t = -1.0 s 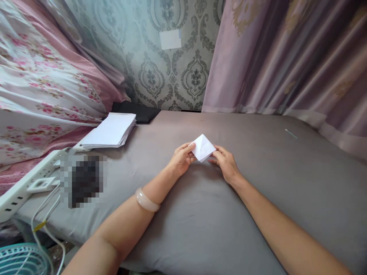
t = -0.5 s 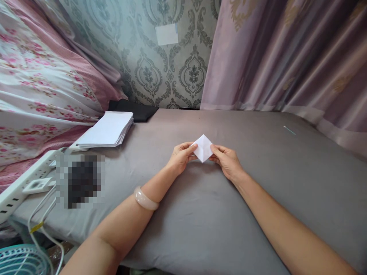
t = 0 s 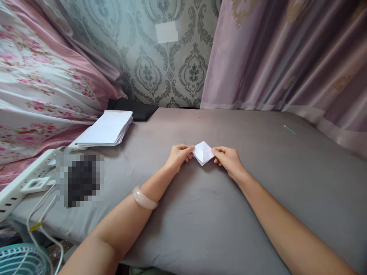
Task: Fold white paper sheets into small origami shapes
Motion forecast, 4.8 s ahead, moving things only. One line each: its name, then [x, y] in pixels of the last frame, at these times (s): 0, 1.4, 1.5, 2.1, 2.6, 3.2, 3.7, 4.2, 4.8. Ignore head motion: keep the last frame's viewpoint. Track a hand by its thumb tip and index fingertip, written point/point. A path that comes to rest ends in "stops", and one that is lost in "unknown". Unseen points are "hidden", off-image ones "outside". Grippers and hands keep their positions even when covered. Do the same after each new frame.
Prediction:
folded white origami paper: [203, 153] [203, 160] [202, 159] [203, 157] [202, 158] [201, 159] [201, 157] [201, 159] [203, 163]
left hand: [195, 146]/[194, 152] [194, 158]/[200, 162] [195, 160]/[201, 165] [183, 167]/[201, 165] [193, 159]/[199, 161] [201, 162]/[200, 158] [199, 164]/[199, 157] [198, 157]/[198, 158] [195, 161]/[192, 162]
right hand: [212, 150]/[210, 151] [212, 159]/[199, 154] [211, 161]/[199, 158] [214, 174]/[198, 166] [205, 160]/[201, 162] [207, 159]/[200, 151] [208, 160]/[197, 157] [207, 160]/[199, 157] [212, 160]/[211, 163]

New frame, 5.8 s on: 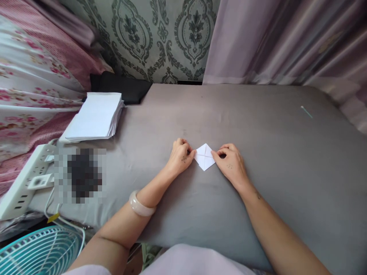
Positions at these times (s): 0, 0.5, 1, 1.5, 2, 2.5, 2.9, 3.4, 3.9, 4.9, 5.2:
folded white origami paper: [205, 157] [205, 156] [205, 157] [205, 157] [204, 157] [202, 157] [202, 156] [203, 158] [209, 158] [206, 156] [205, 143]
left hand: [194, 152]/[192, 153] [194, 151]/[192, 154] [194, 152]/[191, 154] [194, 151]/[191, 154] [194, 151]/[192, 153] [192, 149]/[189, 153] [192, 150]/[189, 154] [194, 155]/[202, 150] [203, 157]/[205, 158] [202, 143]/[198, 138] [204, 149]/[201, 141]
right hand: [213, 152]/[216, 157] [214, 151]/[216, 157] [217, 153]/[218, 157] [216, 154]/[218, 157] [215, 155]/[207, 149] [212, 160]/[202, 152] [215, 162]/[202, 152] [219, 167]/[205, 157] [230, 170]/[214, 161] [211, 152]/[209, 148] [212, 148]/[216, 144]

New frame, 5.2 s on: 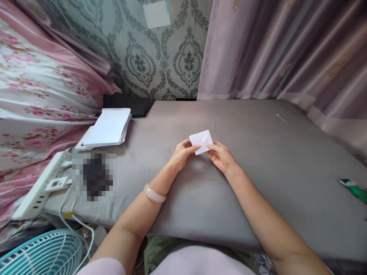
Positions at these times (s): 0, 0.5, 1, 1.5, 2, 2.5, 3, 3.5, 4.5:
folded white origami paper: [201, 142] [201, 144] [201, 152] [200, 150] [200, 149] [200, 149] [201, 149] [200, 150] [197, 149]
left hand: [201, 146]/[198, 142] [198, 146]/[198, 147] [196, 153]/[197, 155] [194, 151]/[192, 154] [192, 150]/[190, 153] [194, 149]/[190, 153] [196, 150]/[190, 153] [195, 150]/[190, 153] [189, 151]/[187, 153]
right hand: [207, 146]/[210, 142] [204, 147]/[206, 137] [208, 153]/[202, 153] [208, 152]/[206, 156] [207, 150]/[209, 154] [206, 151]/[209, 154] [209, 150]/[212, 155] [210, 152]/[206, 148] [206, 155]/[198, 150]

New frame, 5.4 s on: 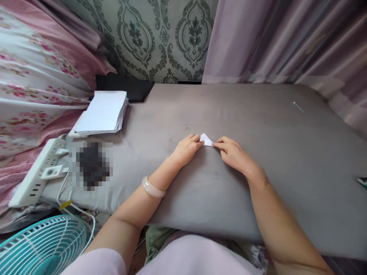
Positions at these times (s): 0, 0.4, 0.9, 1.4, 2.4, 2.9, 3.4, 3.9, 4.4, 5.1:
folded white origami paper: [206, 141] [205, 140] [206, 139] [206, 136] [209, 143] [210, 140] [207, 133] [207, 131] [211, 141] [208, 137]
left hand: [198, 146]/[205, 145] [203, 141]/[204, 139] [205, 142]/[202, 139] [208, 140]/[204, 129] [207, 138]/[203, 141] [206, 139]/[203, 141] [204, 135]/[201, 137] [204, 134]/[203, 135] [209, 137]/[213, 138] [208, 139]/[200, 137]
right hand: [223, 149]/[209, 146] [212, 143]/[212, 148] [210, 142]/[208, 141] [211, 139]/[210, 138] [216, 130]/[212, 134] [211, 135]/[211, 139] [216, 135]/[210, 130] [210, 137]/[210, 135] [216, 136]/[211, 142] [214, 136]/[214, 135]

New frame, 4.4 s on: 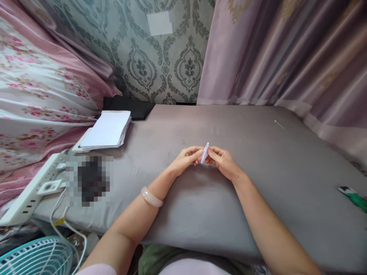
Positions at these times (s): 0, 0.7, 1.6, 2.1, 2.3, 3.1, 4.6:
folded white origami paper: [205, 154] [202, 150] [198, 151] [204, 156] [205, 160] [201, 160] [201, 160]
left hand: [203, 150]/[206, 152] [202, 152]/[195, 151] [196, 145]/[194, 147] [202, 160]/[198, 163] [199, 159]/[196, 159] [199, 165]/[200, 163] [195, 157]/[195, 159]
right hand: [209, 150]/[205, 155] [207, 149]/[207, 149] [200, 152]/[198, 154] [208, 150]/[207, 152] [206, 153]/[205, 158] [208, 163]/[200, 162] [207, 158]/[206, 161]

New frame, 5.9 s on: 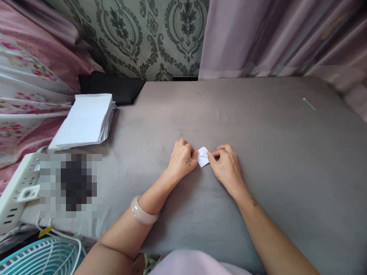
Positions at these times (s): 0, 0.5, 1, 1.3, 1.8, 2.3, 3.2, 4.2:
folded white origami paper: [203, 157] [204, 157] [203, 158] [202, 157] [202, 158] [200, 158] [201, 157] [194, 163]
left hand: [195, 153]/[194, 155] [196, 153]/[194, 155] [196, 153]/[194, 154] [196, 154]/[194, 154] [196, 153]/[195, 154] [194, 154]/[192, 157] [198, 153]/[193, 156] [196, 152]/[192, 144]
right hand: [209, 153]/[211, 158] [222, 156]/[217, 152] [220, 165]/[209, 158] [217, 165]/[208, 161] [212, 167]/[200, 156] [202, 169]/[200, 155] [202, 164]/[199, 158] [197, 166]/[197, 160]

